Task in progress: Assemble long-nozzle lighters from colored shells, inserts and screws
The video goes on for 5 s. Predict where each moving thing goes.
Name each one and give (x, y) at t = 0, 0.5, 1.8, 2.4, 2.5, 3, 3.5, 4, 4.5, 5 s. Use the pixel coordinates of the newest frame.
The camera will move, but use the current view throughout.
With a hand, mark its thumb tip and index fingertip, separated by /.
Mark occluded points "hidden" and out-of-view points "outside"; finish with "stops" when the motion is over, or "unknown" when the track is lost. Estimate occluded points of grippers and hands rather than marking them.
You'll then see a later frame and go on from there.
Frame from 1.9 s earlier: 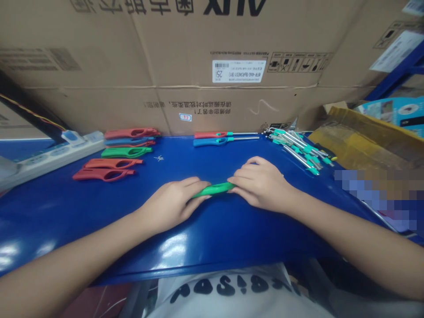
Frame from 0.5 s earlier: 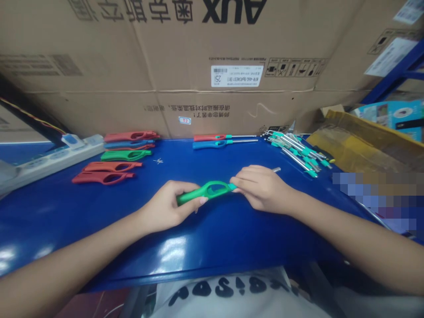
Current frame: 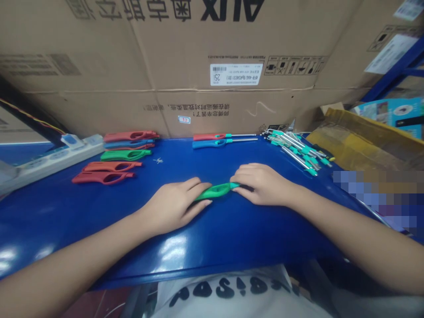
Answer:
green long-nozzle lighter: (219, 190) (223, 186) (230, 185) (234, 184) (233, 184) (223, 187) (228, 187) (240, 188) stops
black and yellow screwdriver: hidden hidden hidden (229, 127) (202, 143) (172, 151) (177, 144) (236, 162) (234, 169) (238, 162)
small silver screw: hidden hidden hidden hidden hidden hidden (143, 150) (212, 189) (210, 198) (207, 191)
left hand: (208, 201)/(212, 188) (201, 196)/(204, 183) (201, 196)/(206, 187) (207, 196)/(211, 184) (207, 195)/(212, 183) (206, 197)/(212, 183) (207, 196)/(213, 183) (211, 204)/(219, 184) (211, 200)/(214, 201) (209, 190)/(210, 200)
right hand: (234, 188)/(231, 187) (245, 171)/(246, 169) unknown

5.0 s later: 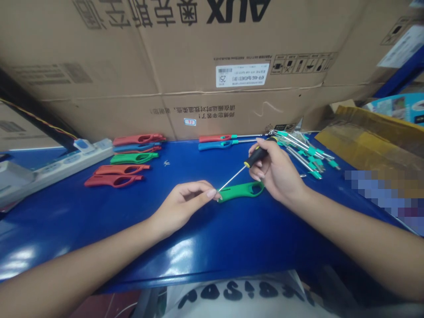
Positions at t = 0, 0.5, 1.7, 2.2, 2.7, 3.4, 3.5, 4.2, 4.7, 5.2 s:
green long-nozzle lighter: (251, 189) (251, 189) (251, 189) (251, 189) (251, 189) (251, 189) (251, 189) (248, 191) (246, 196) (245, 195)
black and yellow screwdriver: (247, 164) (246, 164) (245, 164) (246, 162) (244, 179) (236, 177) (240, 168) (233, 170) (233, 176) (232, 181)
small silver screw: (217, 193) (215, 192) (213, 189) (213, 188) (223, 210) (226, 202) (224, 204) (220, 195) (221, 199) hidden
left hand: (219, 193)/(220, 203) (216, 190)/(219, 200) (213, 188)/(218, 195) (215, 189)/(218, 194) (225, 215)/(225, 216) (226, 210)/(224, 195) (217, 195)/(216, 184) (222, 203)/(225, 188) (221, 209)/(224, 196) (223, 213)/(224, 204)
right hand: (255, 137)/(254, 153) (255, 136)/(252, 153) (254, 137)/(250, 153) (257, 135)/(254, 150) (243, 163)/(240, 163) (233, 180)/(240, 136) (234, 170)/(250, 128) (228, 174)/(242, 134) (229, 183)/(239, 145) (229, 192)/(231, 155)

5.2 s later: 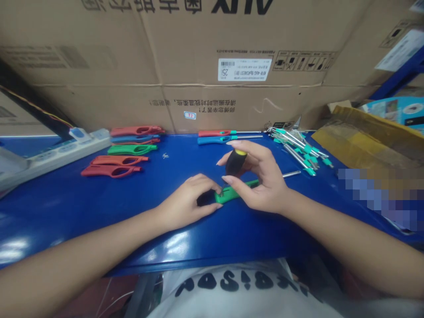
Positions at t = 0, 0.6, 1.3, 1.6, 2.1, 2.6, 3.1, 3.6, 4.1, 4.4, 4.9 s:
green long-nozzle lighter: (242, 188) (243, 193) (247, 198) stops
black and yellow screwdriver: (231, 171) (232, 174) (241, 179) (241, 178) (240, 181) (245, 179) (247, 181) (246, 183) (250, 183) (251, 183) (245, 184)
left hand: (221, 205)/(221, 196) (222, 209)/(228, 192) (225, 213)/(235, 196) (225, 213)/(236, 198) stops
right hand: (227, 183)/(232, 146) (232, 175)/(221, 147) (232, 178)/(220, 152) (232, 178)/(219, 153) (238, 176)/(219, 158) (232, 179)/(221, 163) (235, 178)/(219, 156) (234, 177)/(218, 161) (232, 182)/(221, 161) (232, 182)/(223, 163) (236, 172)/(217, 159)

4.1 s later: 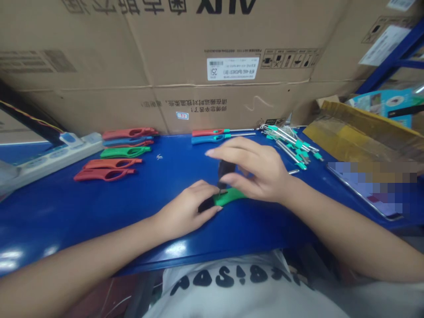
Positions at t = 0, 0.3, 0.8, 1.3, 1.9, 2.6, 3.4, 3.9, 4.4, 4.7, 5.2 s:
green long-nozzle lighter: (240, 193) (240, 194) (242, 193) (242, 192) (242, 192) (244, 204) (230, 182) (230, 182) (229, 179) (228, 179) (224, 173)
black and yellow screwdriver: (224, 176) (226, 176) (219, 176) (226, 174) (221, 175) (220, 179) (330, 105) (317, 128) (312, 133) (321, 142) (321, 142)
left hand: (221, 208)/(228, 196) (221, 208)/(228, 195) (221, 208)/(228, 196) (221, 208)/(227, 195) (221, 208)/(227, 195) (220, 208)/(225, 200) (208, 198)/(211, 182) (209, 196)/(212, 183) (205, 190)/(208, 180) (204, 186)/(207, 176) (199, 181)/(204, 171)
right hand: (220, 179)/(209, 159) (220, 179)/(211, 161) (224, 169)/(205, 158) (219, 173)/(213, 154) (223, 168)/(208, 147) (217, 186)/(208, 165) (319, 110)/(319, 104) (312, 138)/(306, 135) (308, 139)/(301, 137) (251, 174)/(247, 167) (241, 172)/(241, 169)

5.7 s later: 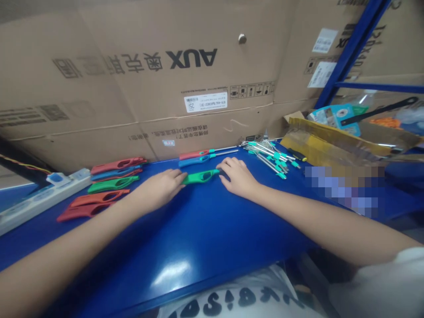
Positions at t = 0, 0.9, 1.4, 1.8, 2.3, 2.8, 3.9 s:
green long-nozzle lighter: (205, 176) (205, 150) (206, 151) (204, 150) (205, 150) (200, 151) (200, 151)
red lighter shell half: (119, 164) (119, 164) (119, 164) (119, 164) (119, 164) (119, 164) (131, 155)
left hand: (184, 184)/(187, 178) (187, 155)/(189, 152) (195, 156)/(198, 153) (191, 154)/(192, 155) (196, 155)/(194, 155) (167, 155)/(163, 151) (141, 160)/(138, 161)
right hand: (220, 176)/(217, 172) (218, 181)/(212, 177) (218, 181)/(212, 180) (218, 181)/(212, 180) (218, 181)/(211, 180) (218, 182)/(211, 180) (218, 182)/(210, 176)

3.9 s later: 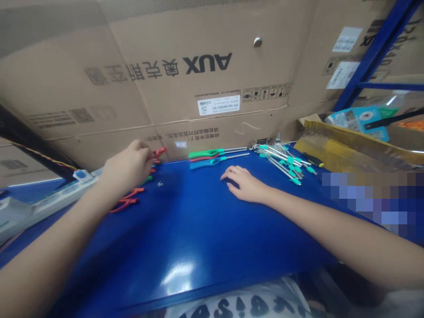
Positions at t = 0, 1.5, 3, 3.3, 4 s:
red lighter shell half: (147, 155) (220, 188) (218, 197) stops
red lighter shell half: (148, 160) (221, 201) (224, 213) stops
metal nozzle insert with teal collar and wires: hidden hidden (273, 157) (268, 154) (238, 180)
left hand: (156, 160)/(153, 161) (209, 210)/(210, 195) (199, 211)/(214, 203) (199, 211)/(215, 203) (216, 225)/(223, 212)
right hand: (228, 184)/(220, 178) (237, 182)/(239, 186) (270, 166)/(273, 161) (265, 159)/(268, 158) (233, 184)/(236, 183)

